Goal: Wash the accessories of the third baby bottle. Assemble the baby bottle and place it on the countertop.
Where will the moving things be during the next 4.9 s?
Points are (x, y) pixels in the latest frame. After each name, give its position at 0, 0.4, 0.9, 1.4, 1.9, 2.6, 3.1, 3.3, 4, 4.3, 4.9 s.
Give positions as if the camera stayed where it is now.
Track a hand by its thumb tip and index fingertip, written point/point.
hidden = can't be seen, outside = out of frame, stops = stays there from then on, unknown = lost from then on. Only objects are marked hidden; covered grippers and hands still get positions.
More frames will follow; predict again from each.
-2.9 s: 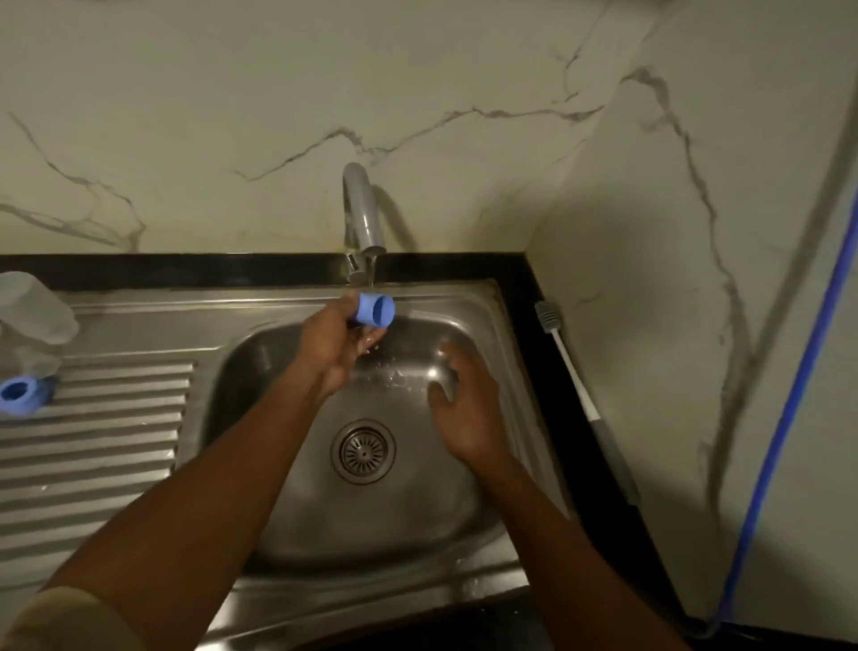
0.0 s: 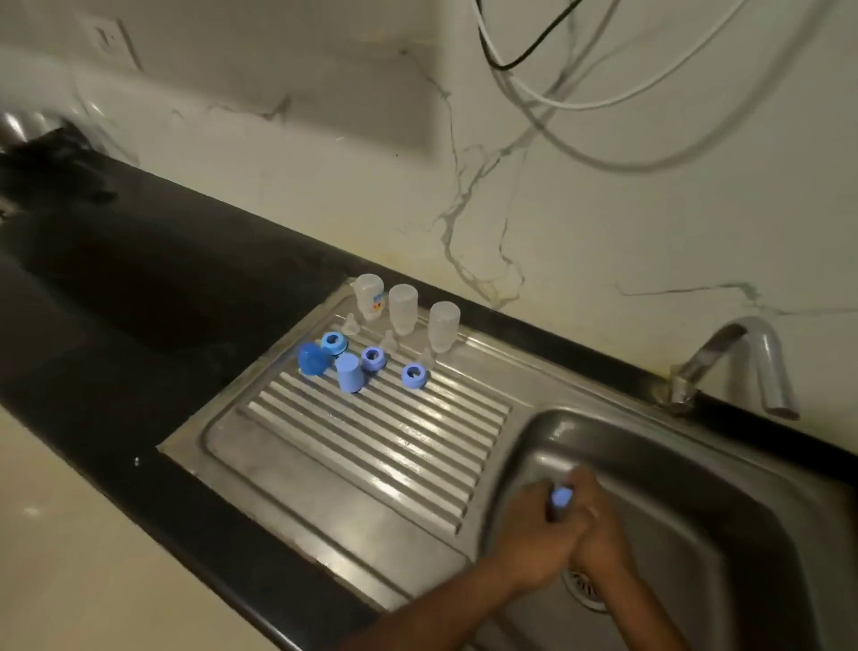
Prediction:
light blue screw ring: (332, 344) (332, 344) (332, 344) (332, 344) (332, 344) (333, 329) (333, 318) (317, 312) (323, 362) (330, 386) (263, 372)
clear bottle nipple: (350, 323) (350, 323) (350, 323) (350, 323) (350, 323) (349, 322) (348, 320) (317, 317) (316, 349) (314, 371) (252, 352)

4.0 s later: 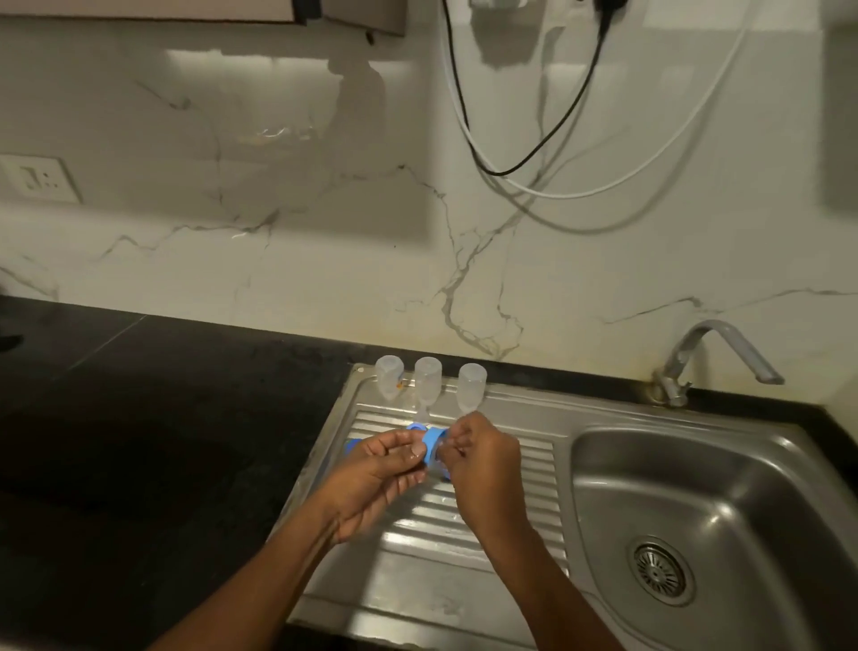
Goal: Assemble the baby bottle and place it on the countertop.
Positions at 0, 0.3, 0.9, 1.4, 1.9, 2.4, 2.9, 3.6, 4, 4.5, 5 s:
light blue screw ring: (433, 446) (468, 463) (424, 466) (380, 443) (351, 456) (353, 478) (341, 493) (422, 454) (453, 467) (423, 418) (413, 393)
clear bottle nipple: (423, 435) (453, 453) (409, 451) (369, 427) (337, 439) (348, 452) (337, 468) (416, 433) (455, 446) (435, 408) (426, 388)
clear printed baby bottle: (389, 376) (389, 376) (389, 376) (389, 376) (389, 376) (389, 376) (389, 376) (389, 376) (389, 376) (399, 379) (361, 402)
left hand: (423, 453)/(432, 439) (458, 475)/(463, 454) (405, 445)/(409, 440) (348, 412)/(364, 414) (322, 427)/(332, 430) (342, 420)/(371, 431) (330, 439)/(353, 449) (420, 436)/(425, 423) (457, 447)/(461, 441) (397, 391)/(410, 349) (365, 391)/(362, 396)
right hand: (445, 442)/(447, 435) (464, 464)/(465, 437) (390, 482)/(410, 444) (348, 449)/(371, 429) (315, 471)/(339, 445) (349, 456)/(318, 465) (335, 461)/(306, 484) (575, 476)/(568, 480) (433, 498)/(456, 452) (411, 422)/(425, 410) (405, 401)/(409, 389)

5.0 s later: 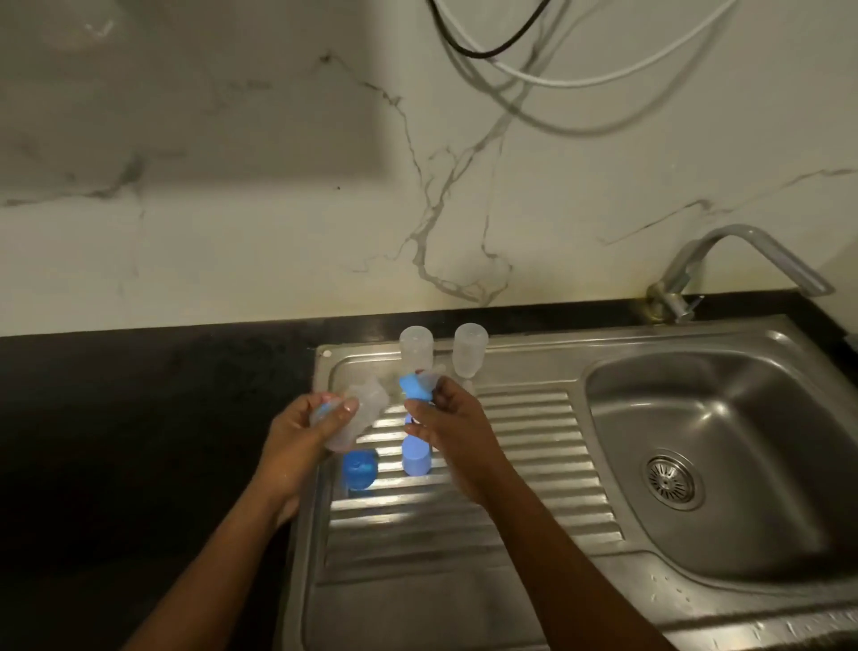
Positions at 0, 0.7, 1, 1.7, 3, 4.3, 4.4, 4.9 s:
light blue screw ring: (414, 388) (396, 483) (415, 520) (431, 513) (515, 526) (231, 546) (201, 509) (162, 327)
clear bottle nipple: (430, 380) (397, 465) (417, 501) (435, 489) (527, 502) (224, 523) (194, 486) (151, 313)
clear printed baby bottle: (350, 415) (391, 592) (413, 627) (427, 582) (507, 600) (231, 587) (200, 547) (174, 348)
left hand: (356, 407)/(348, 407) (394, 586)/(439, 546) (407, 596)/(478, 582) (450, 593)/(451, 543) (546, 613)/(528, 565) (265, 585)/(237, 544) (235, 550)/(197, 517) (176, 353)/(170, 347)
right hand: (411, 407)/(410, 386) (418, 507)/(375, 460) (435, 546)/(384, 499) (426, 547)/(426, 451) (496, 533)/(489, 455) (221, 568)/(247, 535) (198, 541)/(220, 511) (149, 360)/(161, 330)

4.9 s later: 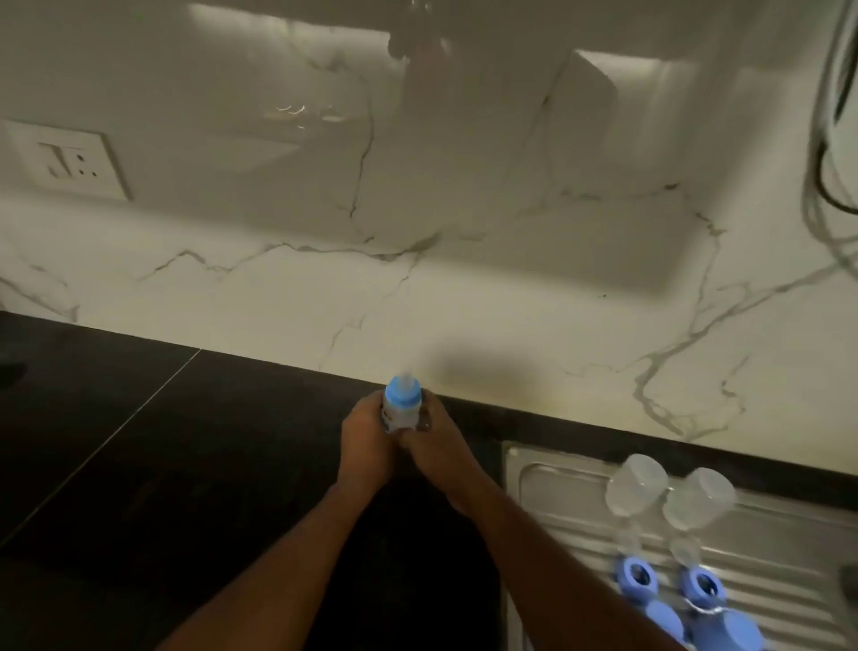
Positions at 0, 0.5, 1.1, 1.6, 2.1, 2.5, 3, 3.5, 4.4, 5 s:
light blue screw ring: (404, 393) (395, 376) (398, 375) (398, 375) (398, 375) (398, 375) (398, 375) (403, 376) (602, 492) (519, 480)
clear bottle nipple: (406, 380) (396, 365) (399, 363) (399, 363) (399, 363) (399, 363) (399, 363) (406, 365) hidden hidden
clear printed baby bottle: (402, 416) (396, 398) (397, 398) (397, 398) (397, 398) (397, 398) (397, 398) (403, 396) (573, 511) (501, 498)
dark blue domed cap: (576, 624) (576, 624) (576, 624) (576, 624) (576, 624) (576, 624) (560, 630) (554, 538) (605, 465) (539, 462)
left hand: (403, 422)/(402, 415) (394, 402)/(393, 397) (509, 494)/(510, 490) (635, 580)/(628, 554) (621, 572)/(629, 561) (606, 570)/(604, 542) (459, 439)/(431, 432) (425, 394)/(400, 373) (655, 529)/(597, 464) (548, 504)/(520, 480)
right hand: (391, 427)/(400, 396) (397, 429)/(393, 378) (574, 484)/(553, 472) (649, 524)/(663, 532) (629, 529)/(637, 524) (638, 529)/(644, 526) (577, 628)/(566, 607) (545, 551)/(559, 519) (618, 477)/(602, 445) (536, 483)/(533, 442)

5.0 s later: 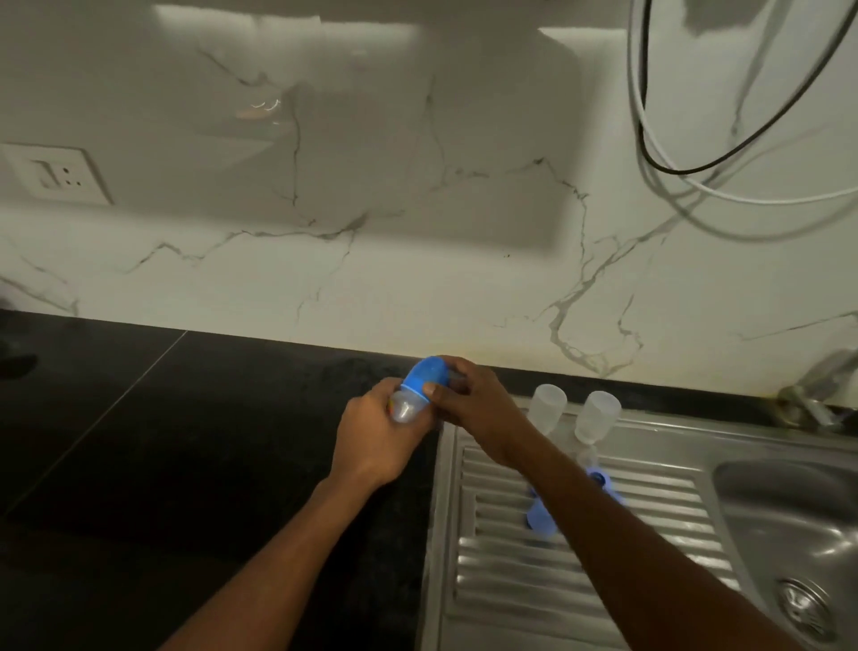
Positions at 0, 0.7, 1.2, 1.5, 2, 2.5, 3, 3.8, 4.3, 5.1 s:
light blue screw ring: (414, 391) (327, 332) stops
clear printed baby bottle: (405, 407) (328, 346) (330, 354) stops
dark blue domed cap: (428, 376) (327, 318) (325, 325) stops
periwinkle screw ring: (542, 478) (542, 478) (542, 478) (542, 478) (543, 479) (539, 466) (517, 442) (537, 451) (545, 478) (546, 499)
clear bottle nipple: (540, 450) (540, 450) (540, 450) (540, 450) (538, 450) (536, 450) (534, 450) (532, 462) (531, 470) (533, 474)
left hand: (434, 405)/(418, 392) (327, 353)/(322, 323) (331, 377)/(302, 349) (407, 395)/(407, 392) (539, 495)/(545, 476) (553, 480)/(544, 464) (516, 452)/(524, 438) (536, 465)/(539, 436) (537, 469)/(551, 471) (516, 456)/(527, 470)
right hand: (422, 389)/(425, 363) (321, 352)/(334, 325) (336, 369)/(355, 335) (405, 385)/(404, 368) (544, 449)/(558, 450) (573, 435)/(591, 444) (527, 445)/(529, 464) (543, 475)/(576, 463) (530, 494)/(542, 462) (528, 511)/(539, 480)

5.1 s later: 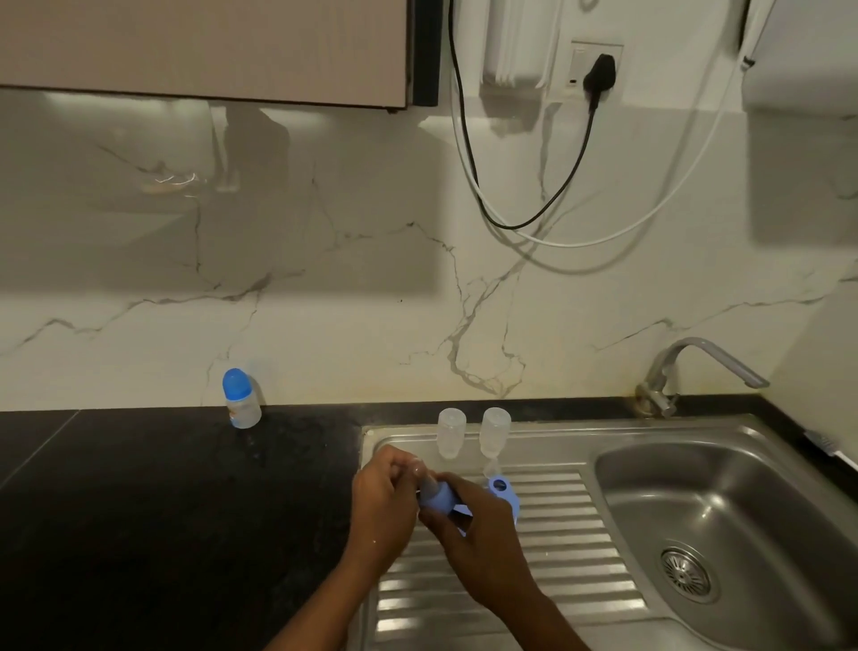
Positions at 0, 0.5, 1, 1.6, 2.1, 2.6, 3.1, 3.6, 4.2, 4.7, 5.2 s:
periwinkle screw ring: (437, 498) (438, 506) (494, 499) (533, 495) (447, 436) (427, 451) (432, 464) (444, 477) (451, 482) (431, 518) (412, 547)
clear bottle nipple: (425, 478) (432, 484) (497, 474) (549, 478) (456, 415) (431, 424) (437, 437) (454, 447) (455, 454) (432, 493) (410, 521)
clear plain baby bottle: (450, 432) (450, 432) (450, 432) (447, 440) (438, 491) (427, 509) (425, 519) (441, 530) (449, 541) (418, 571) (417, 591)
left hand: (408, 464)/(416, 473) (430, 474)/(429, 476) (470, 448)/(474, 449) (444, 444)/(441, 416) (453, 513)/(435, 489) (440, 534)/(440, 505) (436, 543)/(431, 512) (456, 553)/(442, 522) (457, 563)/(454, 528) (446, 589)/(429, 562) (449, 628)/(422, 583)
right hand: (419, 508)/(429, 481) (428, 518)/(426, 490) (489, 502)/(485, 494) (537, 498)/(531, 489) (456, 433)/(437, 435) (431, 452)/(417, 442) (435, 455)/(432, 428) (441, 469)/(443, 439) (453, 487)/(433, 481) (417, 517)/(423, 524) (463, 551)/(471, 540)

